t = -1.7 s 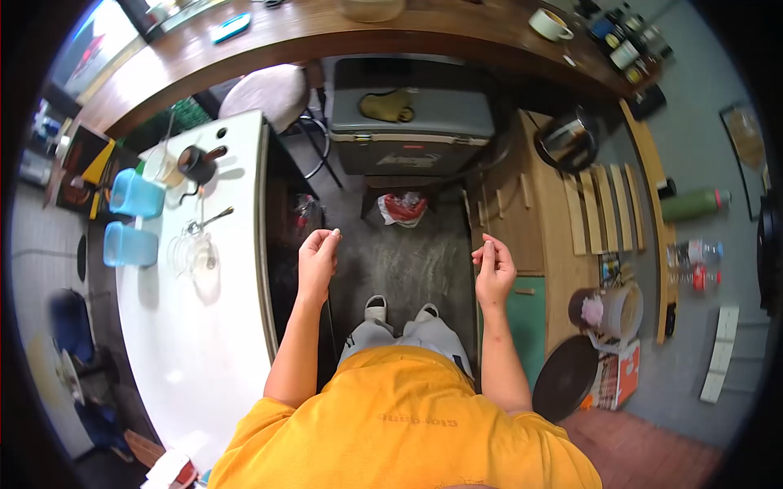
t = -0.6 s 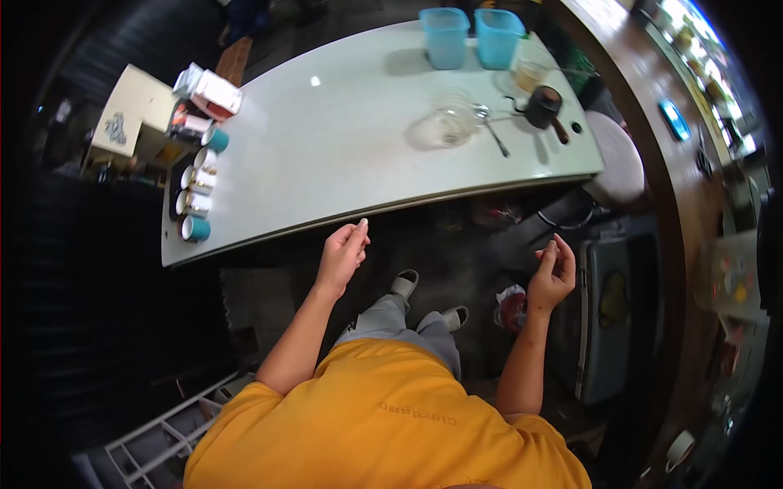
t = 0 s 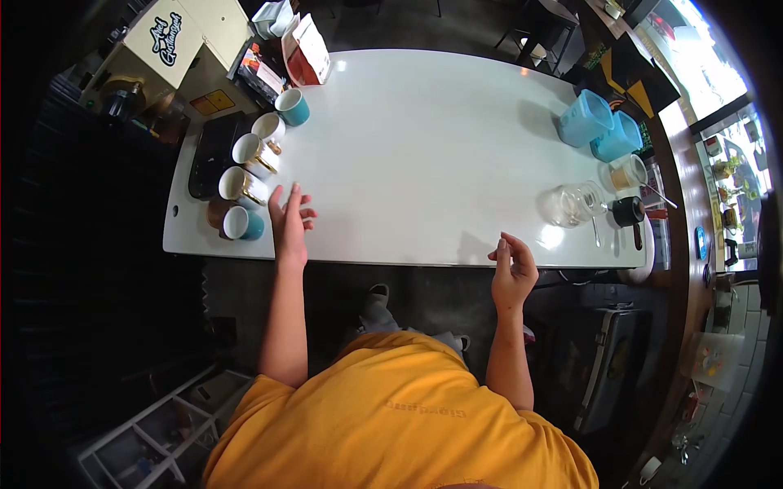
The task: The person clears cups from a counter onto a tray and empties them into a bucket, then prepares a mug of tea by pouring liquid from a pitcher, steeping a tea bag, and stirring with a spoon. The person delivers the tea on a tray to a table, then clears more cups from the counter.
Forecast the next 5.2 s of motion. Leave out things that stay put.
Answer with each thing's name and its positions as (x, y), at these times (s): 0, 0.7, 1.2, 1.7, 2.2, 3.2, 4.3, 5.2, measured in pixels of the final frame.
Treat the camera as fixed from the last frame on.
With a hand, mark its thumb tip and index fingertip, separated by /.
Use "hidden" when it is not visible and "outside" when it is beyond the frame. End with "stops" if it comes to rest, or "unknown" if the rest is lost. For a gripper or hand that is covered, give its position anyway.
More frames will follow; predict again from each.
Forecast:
white mug with gold handle: (254, 154) (259, 158) (335, 168) (509, 283) (513, 333) outside (542, 472) outside
left hand: (296, 186)/(286, 187) (288, 159)/(286, 167) (335, 187)/(349, 194) (500, 297)/(484, 301) (500, 336)/(485, 326) outside (546, 475)/(537, 468) outside
right hand: (502, 243)/(503, 234) (501, 233)/(502, 225) (541, 260)/(542, 251) (527, 327)/(555, 285) (491, 357)/(544, 343) outside outside unknown

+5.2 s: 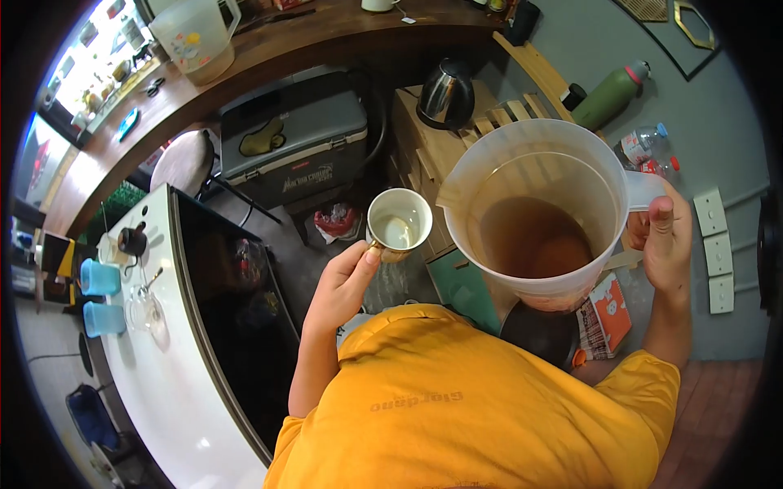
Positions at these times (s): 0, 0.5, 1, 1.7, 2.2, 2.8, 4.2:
white mug with gold handle: (399, 224) (411, 228) (410, 230) (414, 231) (415, 233) (422, 238) (419, 243)
translucent pitcher with pink flower print: (536, 214) (528, 222) (523, 222) (518, 225) (517, 226) (523, 235) (526, 237)
left hand: (374, 251)/(381, 266) (390, 259)/(391, 280) (392, 260)/(396, 271) (396, 259)/(397, 273) (395, 261)/(396, 276) (401, 264)/(407, 277) (400, 267)/(403, 283)
right hand: (666, 200)/(623, 193) (658, 194)/(610, 194) (639, 180)/(600, 181) (621, 176)/(590, 186) (620, 184)/(591, 185) (622, 189)/(594, 196) (633, 198)/(602, 203)

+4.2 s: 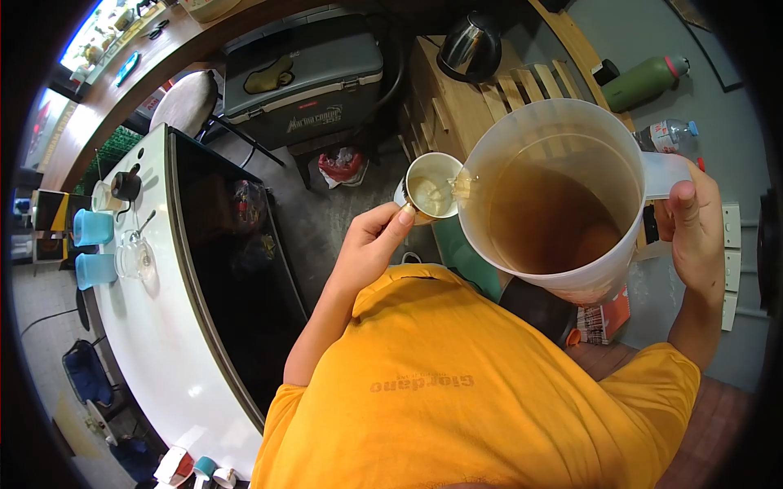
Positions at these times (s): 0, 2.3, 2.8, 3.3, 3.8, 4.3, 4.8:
white mug with gold handle: (433, 188) (456, 184) (464, 186) (474, 190) (498, 198) (521, 208) (551, 226)
translucent pitcher with pink flower print: (552, 199) (572, 207) (578, 210) (584, 215) (594, 223) (622, 247) (641, 271)
left hand: (408, 213)/(409, 231) (429, 204)/(428, 225) (437, 205)/(434, 226) (446, 207)/(441, 228) unknown
right hand: (686, 179)/(643, 178) (692, 203)/(656, 197) (693, 210)/(657, 204) (692, 219)/(660, 212) (693, 231)/(665, 223) (703, 268)/(678, 266) (702, 300)/(681, 296)

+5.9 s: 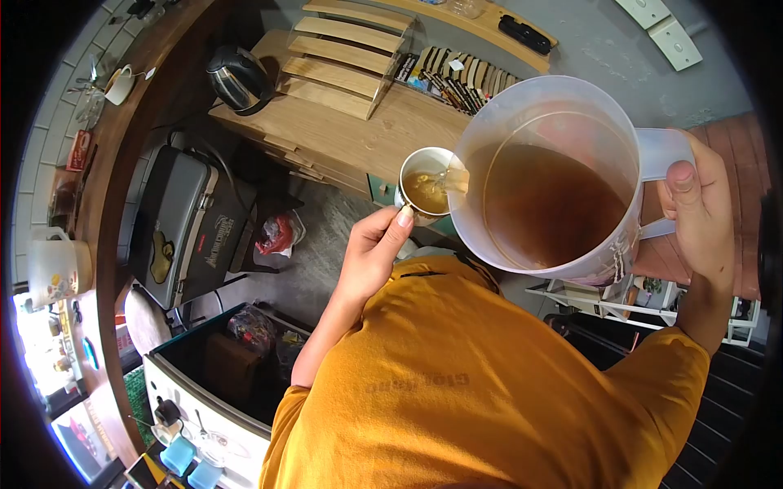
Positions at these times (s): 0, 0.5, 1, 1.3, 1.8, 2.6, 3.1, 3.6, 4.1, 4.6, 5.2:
white mug with gold handle: (432, 183) (443, 187) (447, 195) (445, 202) (445, 213) (431, 214) (368, 192) (324, 204) (322, 213) (278, 223) (214, 268)
translucent pitcher with pink flower print: (546, 180) (561, 193) (564, 212) (564, 222) (564, 235) (546, 237) (509, 170) (458, 115) (452, 114) stops
left hand: (407, 216)/(413, 232) (418, 218)/(422, 235) (422, 228)/(422, 247) (421, 233)/(421, 253) (420, 244)/(417, 265) (406, 246)/(411, 262) (348, 225)/(360, 243) (307, 244)/(325, 265) (308, 253)/(326, 275) (267, 261)/(290, 281) (205, 304)/(226, 319)
right hand: (670, 160)/(643, 156) (684, 177)/(654, 167) (687, 205)/(654, 176) (687, 217)/(657, 191) (688, 230)/(658, 206) (675, 235)/(645, 201) (602, 157)/(594, 188) (506, 124)/(496, 135) (500, 133)/(489, 142) (519, 252)/(495, 250) (439, 235)/(413, 242)

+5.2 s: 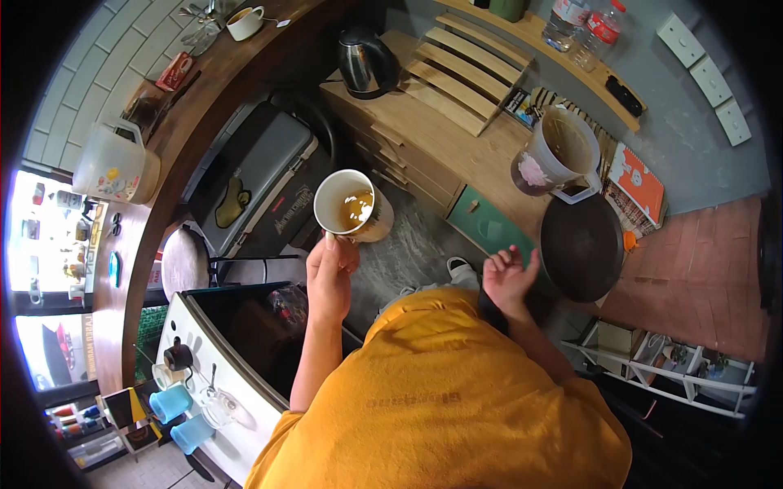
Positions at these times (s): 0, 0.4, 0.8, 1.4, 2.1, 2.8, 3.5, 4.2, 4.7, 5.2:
white mug with gold handle: (351, 205) (314, 227) (299, 237) (303, 234) (333, 209) (432, 121) (409, 95) (417, 76) (410, 76) (402, 76)
translucent pitcher with pink flower print: (557, 154) (557, 154) (557, 154) (557, 154) (557, 154) (558, 152) (563, 97) (508, 44) (490, 38) (485, 37)
left hand: (326, 237)/(340, 262) (295, 257)/(309, 280) (282, 266)/(296, 289) (286, 262)/(299, 284) (314, 235)/(323, 260) (413, 138)/(420, 165) (389, 112)/(394, 137) (400, 93)/(403, 118) unknown
right hand: (537, 248)/(515, 249) (494, 262)/(468, 267) (535, 309)/(508, 309) (538, 311)/(513, 309) (545, 308)/(530, 307) (603, 188)/(581, 188) (648, 102)/(629, 123) outside/(593, 17) outside/(569, 2) outside

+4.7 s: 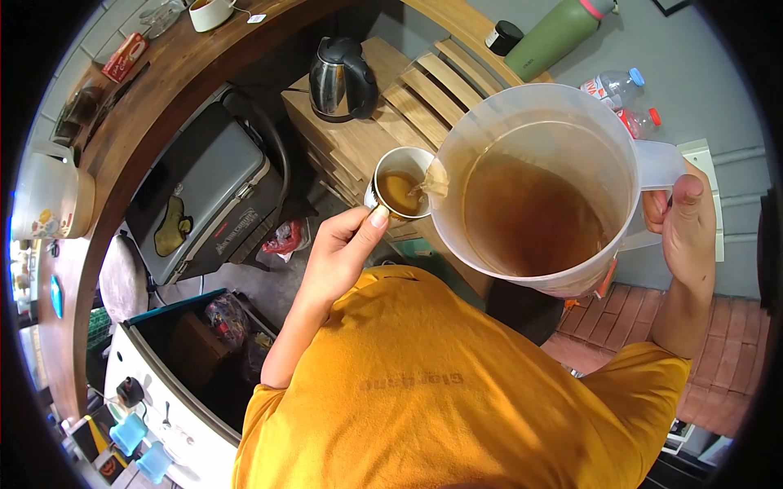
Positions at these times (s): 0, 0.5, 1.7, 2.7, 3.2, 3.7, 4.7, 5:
white mug with gold handle: (411, 184) (402, 184) (412, 177) (419, 184) (423, 188) (427, 187) (444, 179) (441, 179)
translucent pitcher with pink flower print: (536, 189) (525, 186) (526, 178) (535, 197) (540, 201) (540, 199) (557, 211) (535, 207)
right hand: (695, 181)/(647, 198) (686, 164)/(645, 189) (678, 164)/(629, 175) (676, 189)/(638, 195) (672, 188)/(630, 192) (669, 191)/(627, 196) (625, 220)/(603, 241) (571, 234)/(557, 247)

